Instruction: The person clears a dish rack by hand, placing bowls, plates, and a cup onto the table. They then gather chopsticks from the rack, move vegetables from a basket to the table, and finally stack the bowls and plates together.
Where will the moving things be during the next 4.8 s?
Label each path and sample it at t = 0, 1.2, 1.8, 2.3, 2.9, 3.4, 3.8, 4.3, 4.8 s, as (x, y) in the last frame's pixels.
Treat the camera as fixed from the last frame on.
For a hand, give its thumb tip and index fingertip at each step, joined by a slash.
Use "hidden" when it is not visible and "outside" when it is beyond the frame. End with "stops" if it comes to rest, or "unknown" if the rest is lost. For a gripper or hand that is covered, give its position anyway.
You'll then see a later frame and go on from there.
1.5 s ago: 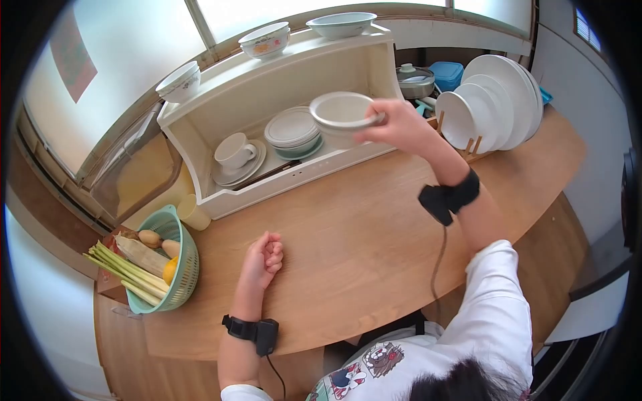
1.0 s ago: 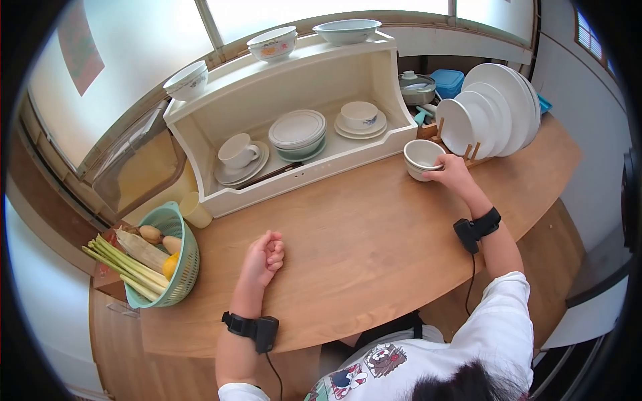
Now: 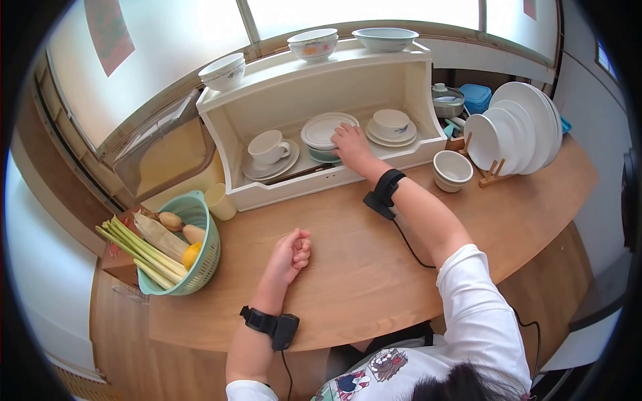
small white rimmed plate: (327, 129) (314, 228) (318, 227) (319, 227) (313, 251) (326, 253) (326, 253) (326, 253) (300, 257)
wide white bowl: (348, 141) (348, 141) (329, 128) (316, 125) (319, 217) (316, 221) (320, 220) (315, 220) (286, 228)
stack of green bowls: (323, 154) (323, 154) (323, 154) (323, 154) (323, 154) (323, 154) (323, 154) (330, 133) (316, 132)
left hand: (297, 230)/(306, 236) (293, 233)/(296, 238) (295, 235)/(293, 234) (293, 236)/(293, 232) (281, 223)/(296, 231) (298, 229)/(297, 233) (298, 227)/(296, 233) (293, 234)/(294, 232) (262, 236)/(266, 232)
right hand: (335, 152)/(334, 142) (333, 240)/(331, 229) (334, 150)/(335, 148) (323, 141)/(328, 139) (324, 244)/(328, 241) (316, 228)/(326, 223) (347, 138)/(351, 137) (345, 141)/(342, 133) (346, 136)/(336, 128)

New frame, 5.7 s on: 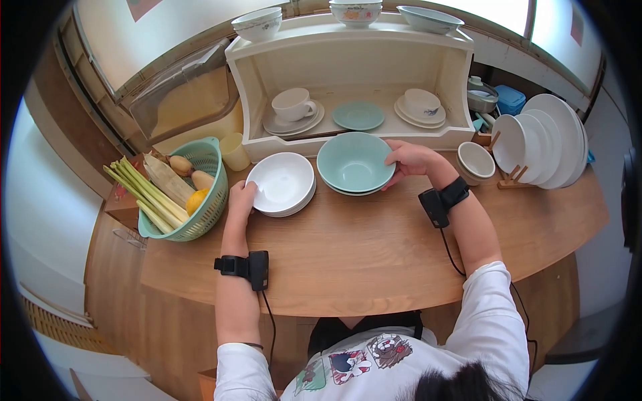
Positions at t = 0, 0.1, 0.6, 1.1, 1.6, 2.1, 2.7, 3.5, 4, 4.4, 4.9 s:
green saucer: (358, 115) (358, 115) (358, 115) (358, 115) (358, 115) (352, 108) (440, 155) (424, 180) (424, 180) (425, 181) (429, 173)
left hand: (254, 186)/(256, 189) (254, 182)/(257, 186) (257, 177)/(261, 174) (259, 178)/(262, 172) (262, 179)/(261, 175) (261, 178)/(261, 174) (263, 178)/(262, 175) stops
right hand: (388, 163)/(372, 153) (387, 165)/(372, 155) (386, 163)/(387, 170) (386, 162)/(396, 174) (387, 113)/(389, 114) (379, 113)/(380, 114) (466, 157)/(462, 159) (470, 185)/(474, 187) (476, 179)/(484, 176) (444, 201)/(454, 181) (427, 202)/(429, 177)

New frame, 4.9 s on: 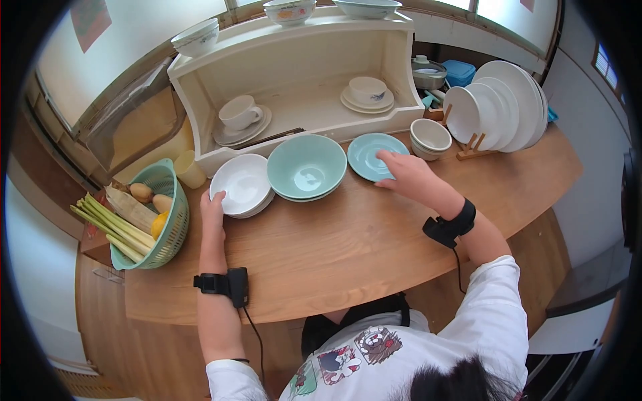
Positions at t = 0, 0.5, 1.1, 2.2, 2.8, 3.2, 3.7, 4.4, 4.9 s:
stack of small cream bowls: (430, 138) (430, 138) (430, 138) (430, 138) (430, 138) (430, 138) (430, 138) (429, 138) (419, 126)
wide white bowl: (241, 184) (241, 184) (246, 183) (272, 178) (272, 178) (266, 194) stops
stack of green bowls: (307, 166) (307, 167) (365, 138) (378, 140) (368, 140) (342, 145) (333, 147) stops
green saucer: (377, 156) (379, 168) (379, 168) (379, 168) (366, 172) (344, 178) (346, 179) (343, 183) (343, 183)
right hand: (383, 186)/(382, 161) (330, 199)/(335, 179) (380, 173)/(391, 158) (399, 175)/(404, 154) (391, 178)/(397, 138) (369, 189)/(371, 148) (365, 193)/(366, 148) (433, 143)/(443, 137) (419, 150)/(425, 144)

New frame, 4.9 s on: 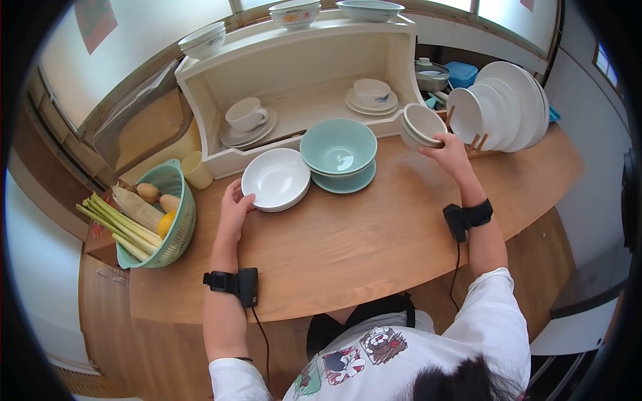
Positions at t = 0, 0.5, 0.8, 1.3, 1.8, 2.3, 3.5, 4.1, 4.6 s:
stack of small cream bowls: (422, 126) (267, 170) (261, 173) stops
stack of green bowls: (338, 147) (338, 147) (338, 147) (338, 147) (340, 147) (406, 138) (509, 179) (524, 178) (530, 179)
green saucer: (344, 181) (344, 181) (344, 181) (344, 181) (347, 181) (409, 169) (496, 204) (510, 197) (517, 198)
left hand: (253, 194)/(244, 180) (243, 195)/(239, 184) (241, 192)/(238, 184) stops
right hand: (423, 150)/(429, 144) (280, 196)/(285, 179) (271, 196)/(279, 183) (370, 134)/(378, 127) (371, 165)/(370, 165) (432, 158)/(430, 158) (519, 199)/(516, 203) (539, 184)/(535, 187) (547, 185)/(539, 189)

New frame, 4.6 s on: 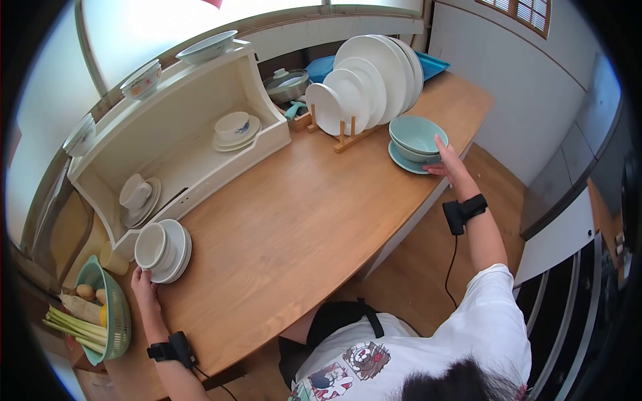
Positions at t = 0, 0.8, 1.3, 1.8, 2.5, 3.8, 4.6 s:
white cup with blue motif: (233, 126) (233, 126) (231, 126) (222, 120) (205, 208) (206, 213) (206, 213)
white saucer: (238, 140) (238, 140) (238, 140) (238, 140) (238, 140) (234, 132) (200, 114)
right hand: (438, 134)/(434, 142) (256, 106)/(268, 84) (235, 138)/(235, 129) (223, 133)/(230, 123) (225, 203)/(220, 191) (234, 145)/(233, 145) (209, 116)/(210, 113)

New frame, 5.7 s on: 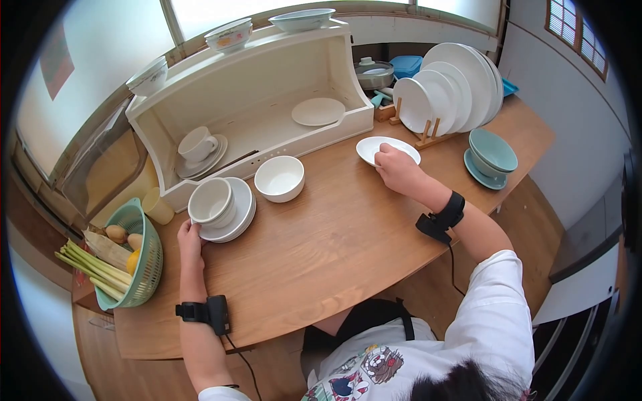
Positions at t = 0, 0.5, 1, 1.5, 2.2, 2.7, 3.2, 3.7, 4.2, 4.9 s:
white saucer: (386, 150) (376, 164) stops
shallow white dish: (412, 104) (412, 104) (413, 102) (372, 146) (388, 145) (392, 145) (389, 140) stops
flat white plate: (318, 111) (318, 111) (318, 111) (318, 111) (318, 111) (318, 111) (318, 111) (315, 108) (312, 105) (299, 179)
right hand: (381, 167)/(383, 166) (386, 142)/(388, 132) (433, 101)/(434, 92) (396, 132)/(391, 129) (414, 145)/(415, 149) (412, 150)/(412, 147) (415, 131)/(421, 132) (315, 120)/(316, 117) (311, 117)/(311, 117) (371, 193)/(361, 187)

